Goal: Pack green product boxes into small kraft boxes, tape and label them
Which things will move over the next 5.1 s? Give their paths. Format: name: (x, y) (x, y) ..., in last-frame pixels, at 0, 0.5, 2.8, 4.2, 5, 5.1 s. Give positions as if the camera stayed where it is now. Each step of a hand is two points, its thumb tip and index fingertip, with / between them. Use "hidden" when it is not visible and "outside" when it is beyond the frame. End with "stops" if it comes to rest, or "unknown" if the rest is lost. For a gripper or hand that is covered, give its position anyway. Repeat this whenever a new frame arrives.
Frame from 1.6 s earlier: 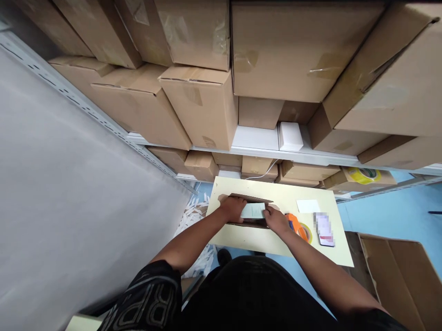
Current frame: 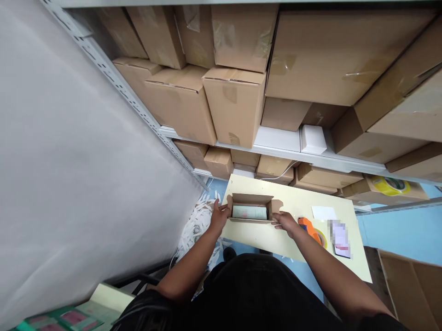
small kraft cardboard box: (251, 209) (249, 212) outside outside (252, 255) (261, 243)
green product box: (249, 212) (248, 217) outside outside (250, 264) (260, 251)
small white packet: hidden hidden hidden outside (229, 265) (239, 251)
left hand: (229, 209)/(220, 199) (232, 221)/(227, 214) outside outside (216, 275)/(219, 259) (229, 256)/(230, 243)
right hand: (272, 214)/(274, 215) (270, 218)/(271, 214) outside outside (282, 249)/(278, 236) (291, 241)/(286, 232)

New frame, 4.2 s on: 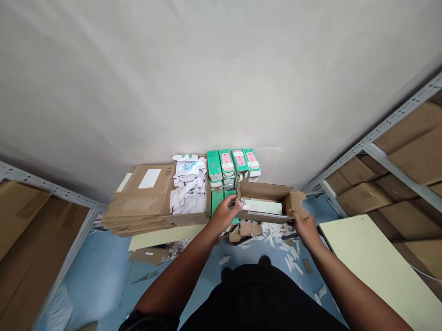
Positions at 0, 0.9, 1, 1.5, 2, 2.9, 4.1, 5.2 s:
small kraft cardboard box: (265, 203) (399, 257) (410, 263) (423, 269) (415, 264) (419, 266) (415, 264) (424, 262)
green product box: (262, 207) (396, 256) (407, 263) (422, 267) (414, 259) (429, 262) hidden hidden
orange and blue tape dispenser: outside outside outside outside outside outside outside (423, 262)
small white packet: (240, 203) (368, 237) (378, 243) (397, 248) (393, 247) hidden hidden hidden
left hand: (242, 203)/(240, 196) (369, 229)/(366, 227) (379, 234)/(375, 231) (402, 243)/(393, 239) (394, 244)/(398, 239) (420, 248)/(425, 248) (393, 246)/(403, 251) (409, 243)/(411, 246)
right hand: (290, 211)/(289, 211) (433, 290)/(420, 283) outside/(430, 293) outside/(441, 301) (429, 293)/(437, 296) (426, 284)/(434, 294) outside (431, 259)/(436, 274)

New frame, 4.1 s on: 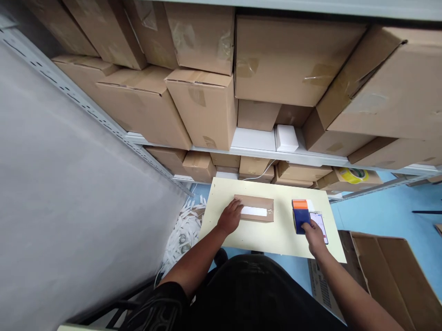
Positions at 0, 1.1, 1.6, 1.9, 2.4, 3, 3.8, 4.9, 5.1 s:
orange and blue tape dispenser: (301, 216) (253, 206) (259, 206) (258, 207) (257, 206) (291, 211) hidden (291, 220) (291, 220)
left hand: (238, 212)/(245, 206) (239, 204)/(241, 204) (223, 203)/(225, 203) (231, 206)/(233, 207) (244, 223)/(244, 198) (248, 219)/(243, 196) (248, 220)/(243, 196) (242, 216)/(238, 208) (238, 210)/(235, 217)
right hand: (301, 222)/(301, 224) (251, 206)/(261, 209) (256, 207)/(267, 209) (253, 207)/(264, 208) (251, 208)/(264, 208) (285, 207)/(297, 213) unknown

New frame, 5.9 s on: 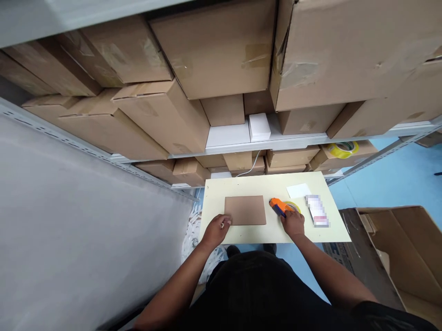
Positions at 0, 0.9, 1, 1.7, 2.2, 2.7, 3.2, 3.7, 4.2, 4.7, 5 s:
orange and blue tape dispenser: (284, 209) (285, 244) (289, 245) (295, 254) (273, 247) (270, 249) (269, 232) (271, 206) (277, 245) (270, 237) (276, 216)
left hand: (229, 222)/(232, 219) (282, 228)/(275, 229) (284, 229)/(277, 231) (275, 209)/(272, 210) (268, 211)/(268, 208) (253, 207)/(263, 196) (231, 228)/(242, 207) (251, 230)/(247, 207) (254, 225)/(246, 204) (259, 232)/(252, 213) (247, 227)/(247, 206)
right hand: (282, 215)/(283, 213) (290, 245)/(291, 253) (292, 244)/(294, 255) (299, 245)/(297, 259) (280, 236)/(271, 241) (276, 238)/(266, 241) (275, 225)/(266, 226) (273, 197)/(268, 204) (281, 233)/(272, 239) (277, 227)/(267, 229) (277, 207)/(271, 212)

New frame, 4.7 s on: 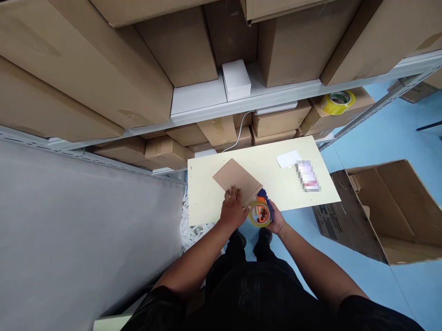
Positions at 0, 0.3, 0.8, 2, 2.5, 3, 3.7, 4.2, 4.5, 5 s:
orange and blue tape dispenser: (260, 210) (265, 188) hidden (273, 226) (259, 214) (267, 187) (263, 195) (262, 186) (274, 227) (257, 220)
left hand: (248, 206)/(239, 189) (235, 203)/(233, 182) (237, 197)/(229, 177) (242, 200)/(232, 181) (250, 213)/(240, 194) (238, 193)/(230, 174) (243, 210)/(236, 191) (238, 207)/(235, 186) (241, 202)/(234, 183) (244, 203)/(236, 183)
right hand: (267, 199)/(257, 203) (266, 178)/(260, 185) unknown

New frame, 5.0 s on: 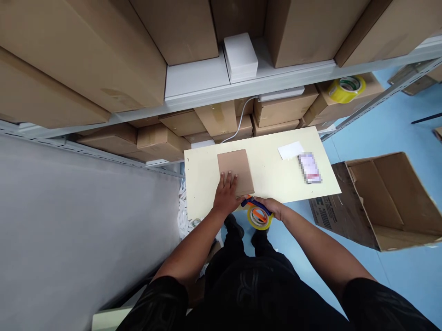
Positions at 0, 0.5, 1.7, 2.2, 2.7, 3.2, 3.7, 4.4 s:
small kraft cardboard box: (235, 173) (236, 175) (236, 174) (238, 177) (237, 173) (236, 163) (233, 160) (234, 156)
orange and blue tape dispenser: (258, 212) (269, 213) (284, 180) stops
left hand: (246, 195)/(237, 175) (246, 196)/(236, 176) (217, 161)/(219, 159) (211, 191)/(214, 187) unknown
right hand: (252, 198)/(252, 204) (271, 206)/(270, 213) (250, 187)/(249, 191) (264, 175)/(260, 180) (267, 173)/(259, 173) (263, 162)/(258, 162) (267, 167)/(263, 171) (296, 175)/(293, 182)

